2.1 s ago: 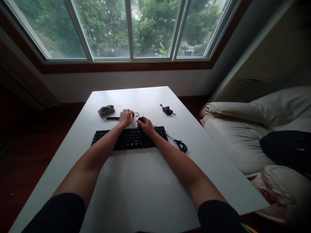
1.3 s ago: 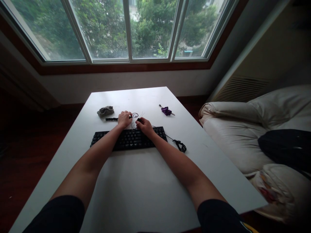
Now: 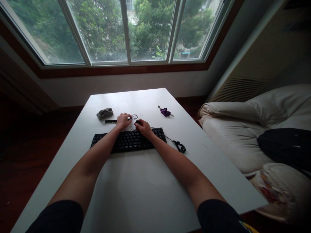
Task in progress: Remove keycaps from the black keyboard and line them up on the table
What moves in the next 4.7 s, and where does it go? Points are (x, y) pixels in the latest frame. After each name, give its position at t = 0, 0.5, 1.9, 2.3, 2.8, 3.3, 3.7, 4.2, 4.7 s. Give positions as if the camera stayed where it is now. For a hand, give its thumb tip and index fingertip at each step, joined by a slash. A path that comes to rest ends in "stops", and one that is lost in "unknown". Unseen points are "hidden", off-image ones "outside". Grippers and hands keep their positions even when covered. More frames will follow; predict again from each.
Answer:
wire keycap puller with black handle: (138, 122) (137, 122) (138, 122) (138, 122) (138, 121) (138, 121) (137, 123) (136, 125) (136, 129)
left hand: (132, 120)/(131, 118) (130, 121)/(129, 118) (125, 121)/(125, 120) (125, 120)/(124, 119) (128, 127)/(127, 125) (130, 132)/(130, 132) (131, 133)/(130, 131) (132, 135)/(130, 132) (131, 138)/(131, 134)
right hand: (135, 124)/(136, 125) (135, 124)/(136, 125) (136, 124)/(136, 125) (136, 124)/(136, 125) (137, 123)/(137, 124) (136, 124)/(137, 125) (136, 125)/(137, 125) (135, 127)/(136, 127) (134, 131)/(135, 131)

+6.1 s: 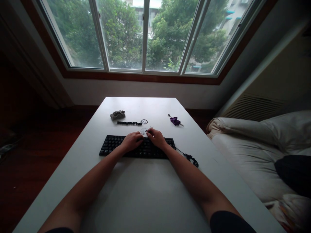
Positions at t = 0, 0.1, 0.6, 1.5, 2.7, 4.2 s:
black keycap: hidden hidden hidden (146, 134) (145, 133) (143, 123)
left hand: (143, 141)/(144, 140) (143, 140)/(143, 139) (145, 139)/(146, 138) (144, 139)/(146, 133) (143, 136)/(144, 133) (143, 125)/(144, 122)

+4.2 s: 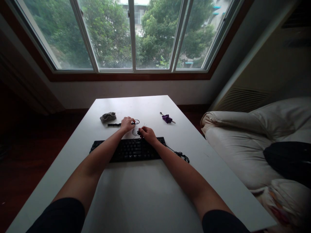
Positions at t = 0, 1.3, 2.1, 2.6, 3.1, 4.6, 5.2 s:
left hand: (134, 125)/(135, 122) (136, 137)/(138, 137) (136, 137)/(137, 137) (138, 140)/(141, 139) (139, 140)/(140, 139) (138, 139)/(141, 134) (139, 140)/(138, 138)

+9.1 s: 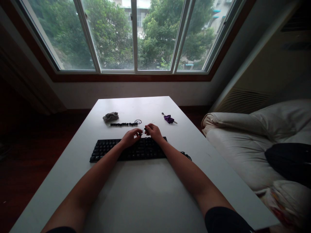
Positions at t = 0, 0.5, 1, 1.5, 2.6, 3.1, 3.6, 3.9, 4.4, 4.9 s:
wire keycap puller with black handle: (146, 129) (148, 128) (148, 125) (145, 127) (141, 120) (140, 120) (140, 120) (141, 120) (148, 120) (148, 127)
black keycap: (141, 131) (141, 131) (141, 130) (140, 131) (139, 124) stops
right hand: (146, 126)/(146, 129) (148, 125)/(148, 128) (146, 127)/(145, 129) (142, 132)/(142, 132) (140, 124)/(141, 124) (140, 123)/(141, 123) (140, 122)/(141, 122) (141, 122)/(141, 122) (146, 115)/(144, 119) (149, 126)/(148, 128)

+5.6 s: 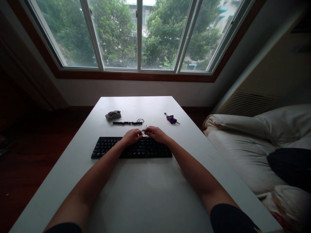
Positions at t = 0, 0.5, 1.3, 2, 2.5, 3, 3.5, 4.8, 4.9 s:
black keycap: hidden hidden hidden (147, 136) (144, 131) stops
left hand: (142, 137)/(142, 137) (142, 137)/(142, 137) (142, 136)/(142, 137) (142, 137)/(142, 137) (143, 136)/(144, 134) (143, 134)/(145, 133) (141, 132)/(143, 130) (142, 135)/(141, 135) (142, 137)/(142, 136)
right hand: (146, 134)/(146, 134) (147, 129)/(149, 132) (148, 128)/(149, 131) (152, 127)/(153, 129) (149, 128)/(150, 130) (148, 131)/(147, 132) (149, 130)/(148, 131) (147, 132)/(146, 129) (147, 129)/(147, 127)

